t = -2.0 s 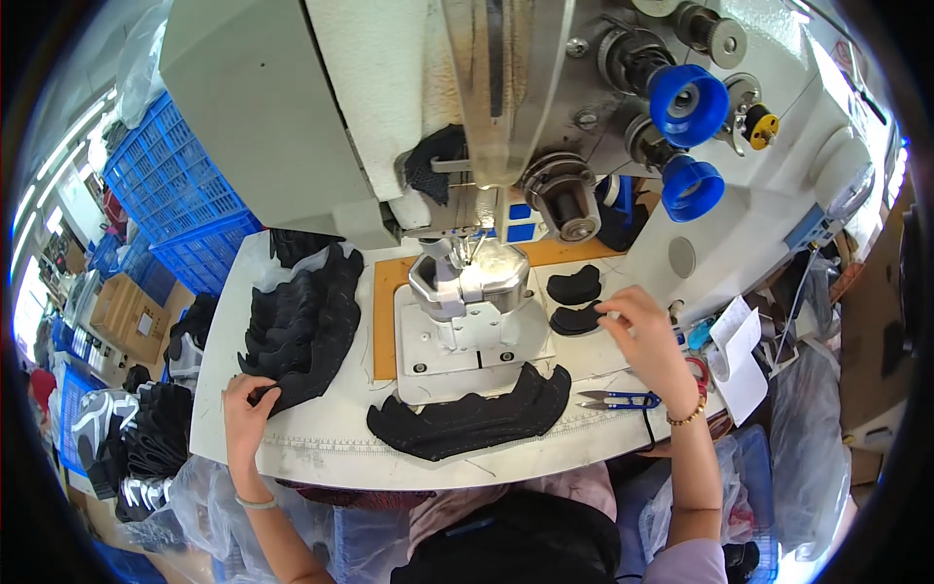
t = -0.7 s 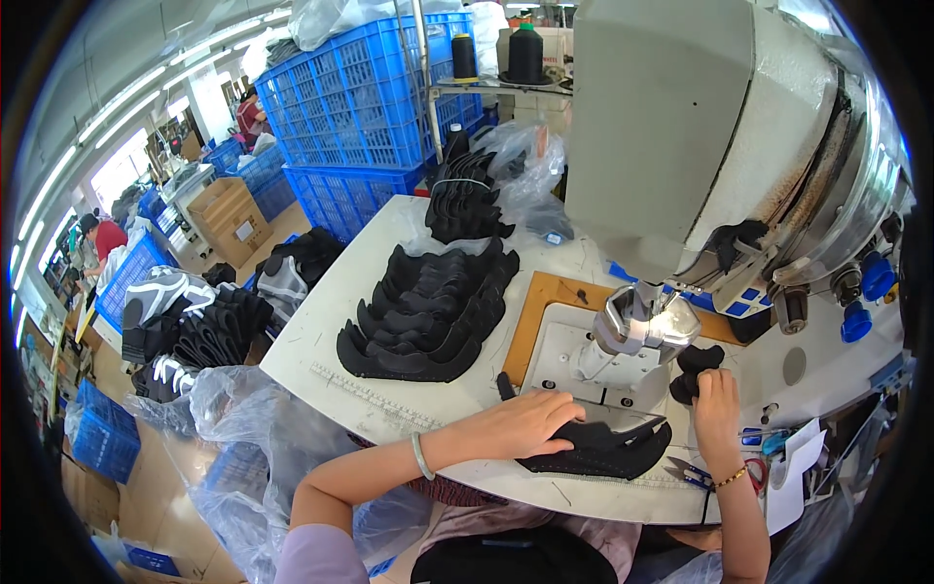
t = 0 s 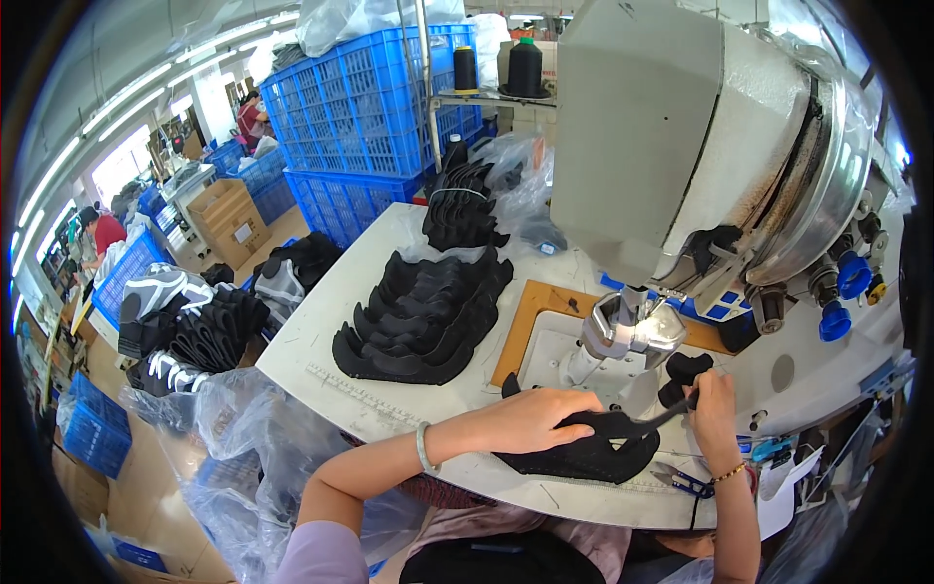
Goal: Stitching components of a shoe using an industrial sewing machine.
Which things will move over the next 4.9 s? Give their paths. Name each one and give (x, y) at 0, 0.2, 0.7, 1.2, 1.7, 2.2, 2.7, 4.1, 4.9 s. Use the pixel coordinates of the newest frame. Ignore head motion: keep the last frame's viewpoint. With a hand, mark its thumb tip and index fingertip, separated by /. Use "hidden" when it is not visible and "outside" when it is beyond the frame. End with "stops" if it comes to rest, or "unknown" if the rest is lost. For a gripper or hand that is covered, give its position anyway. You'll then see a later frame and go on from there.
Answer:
long black scalloped shoe panel: (601, 423) (602, 410) (600, 437) (613, 393) (625, 358) (616, 357) (616, 357) (619, 351) (617, 348)
left hand: (592, 435)/(599, 411) (588, 424)/(592, 397) (608, 466)/(631, 436) (608, 399)/(614, 372) (595, 383)/(614, 358) (579, 376)/(594, 354) (584, 371)/(603, 348) (591, 368)/(613, 342) (602, 356)/(614, 326)
right hand: (689, 394)/(698, 391) (689, 392)/(707, 388) (618, 436)/(615, 396) (642, 412)/(638, 393) (647, 385)/(643, 361) (640, 388)/(635, 367) (645, 388)/(637, 360) (642, 390)/(626, 353) (633, 376)/(630, 357)

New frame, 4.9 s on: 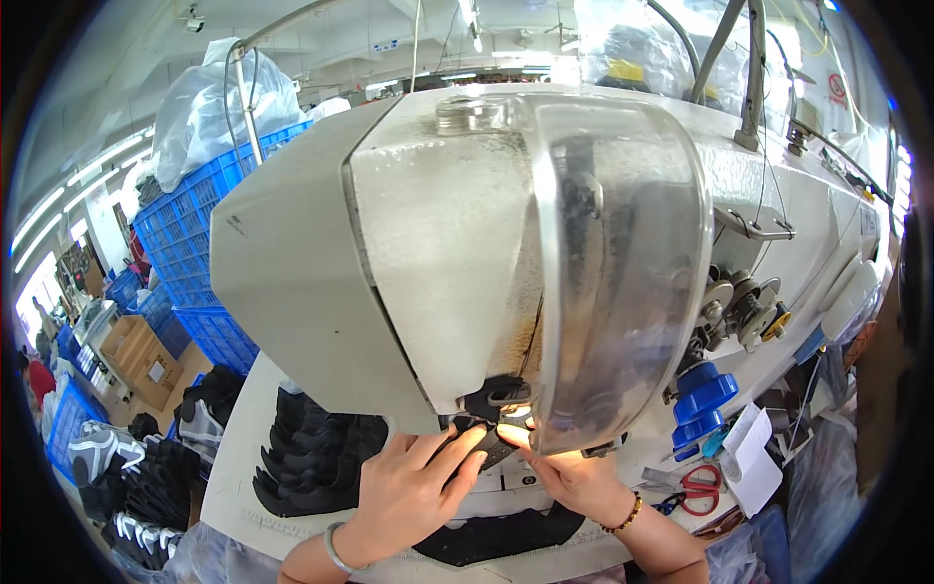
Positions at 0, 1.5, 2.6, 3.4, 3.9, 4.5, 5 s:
long black scalloped shoe panel: (493, 442) (497, 441) (487, 443) (496, 446) (498, 462) (497, 459) (500, 472)
left hand: (476, 459)/(476, 431) (479, 453)/(479, 426) (438, 466)/(467, 445) (456, 488)/(474, 452) (465, 480)/(485, 453) (466, 476)/(486, 451) (475, 476)/(491, 445)
right hand: (526, 456)/(514, 442) (529, 464)/(532, 438) (459, 476)/(462, 498) (478, 484)/(464, 487) (498, 509)/(489, 494) (503, 495)/(488, 492) (519, 489)/(503, 482)

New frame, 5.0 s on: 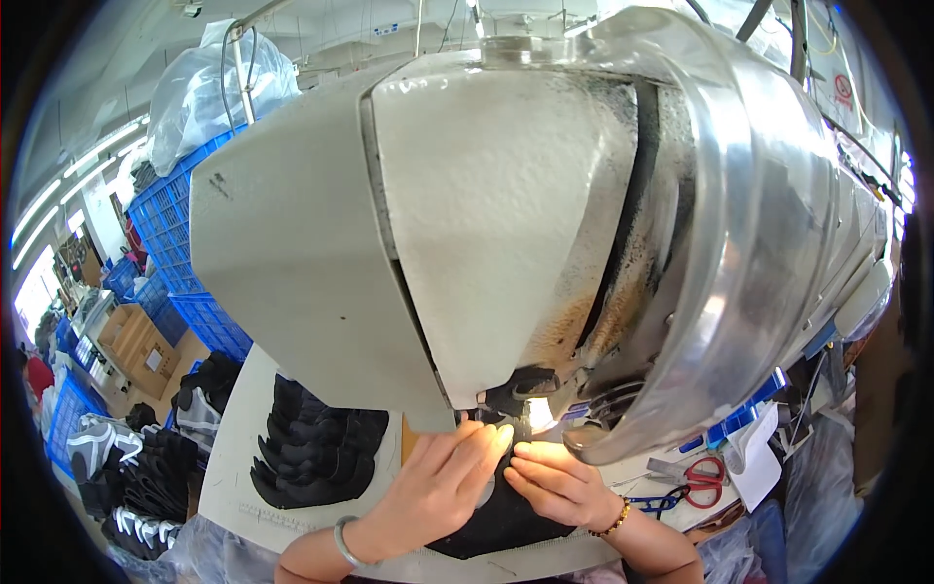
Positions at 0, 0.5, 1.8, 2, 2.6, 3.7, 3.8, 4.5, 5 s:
long black scalloped shoe panel: (506, 464) (513, 464) (508, 461) (508, 446) (519, 451) (528, 432) (525, 433) hidden hidden
left hand: (480, 468)/(498, 436) (467, 447)/(481, 418) (474, 456)/(492, 447) (474, 452)/(493, 440) (485, 444)/(500, 431) (498, 435)/(506, 416) (489, 443)/(493, 425) (474, 441)/(495, 429) (487, 444)/(490, 433)
right hand: (525, 481)/(509, 474) (526, 477)/(510, 473) (522, 476)/(515, 485) (524, 467)/(517, 470) (531, 460)/(534, 454) (551, 480)/(533, 442) (558, 481)/(532, 443) (554, 459)/(545, 449) (562, 472)/(549, 448)

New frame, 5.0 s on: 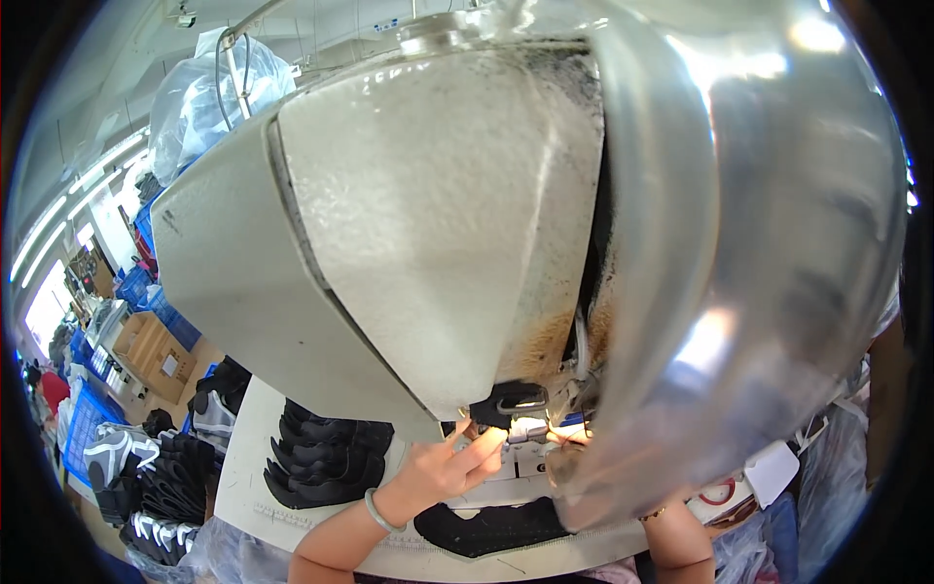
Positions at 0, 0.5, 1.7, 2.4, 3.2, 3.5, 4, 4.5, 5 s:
long black scalloped shoe panel: hidden hidden (569, 448) (575, 451) (419, 522) (493, 509) (514, 505) (515, 518) (514, 534)
long black scalloped shoe panel: (327, 493) (327, 493) (327, 493) (327, 493) (327, 493) (327, 493) (327, 493) (327, 493) (348, 481)
left hand: (494, 442)/(497, 432) (491, 438)/(490, 422) (498, 430)/(497, 407) (476, 433)/(474, 420) (389, 524)/(391, 505) (463, 516)/(467, 459) (492, 504)/(488, 455) (497, 517)/(502, 504) (314, 493)/(307, 481)
right hand: (570, 469)/(557, 445) (561, 454)/(560, 429) (571, 440)/(560, 426) (571, 451)/(559, 439) (471, 542)/(458, 538) (530, 494)/(529, 484) (546, 484)/(539, 482) (540, 508)/(535, 494) (628, 433)/(629, 414)

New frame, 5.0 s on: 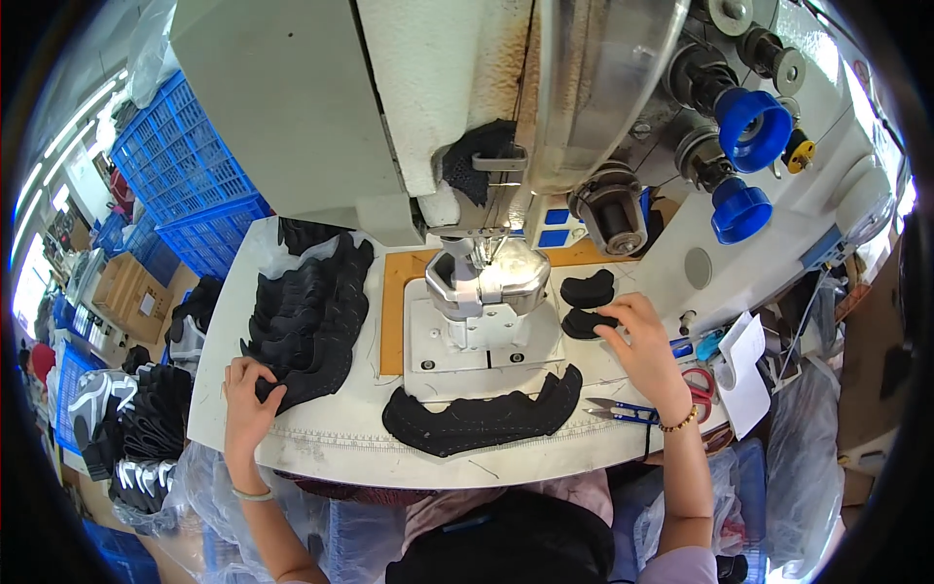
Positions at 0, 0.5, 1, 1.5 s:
long black scalloped shoe panel: (315, 378) (313, 377) (483, 408) (430, 412)
small black curved pad: (587, 323) (584, 324) (548, 392) (533, 399)
left hand: (282, 397)/(275, 385) (289, 385)/(281, 354) (469, 432)/(454, 397) (492, 416)/(493, 380)
right hand: (605, 333)/(606, 312) (594, 336)/(600, 318) (564, 382)/(568, 373) (508, 402)/(513, 387)

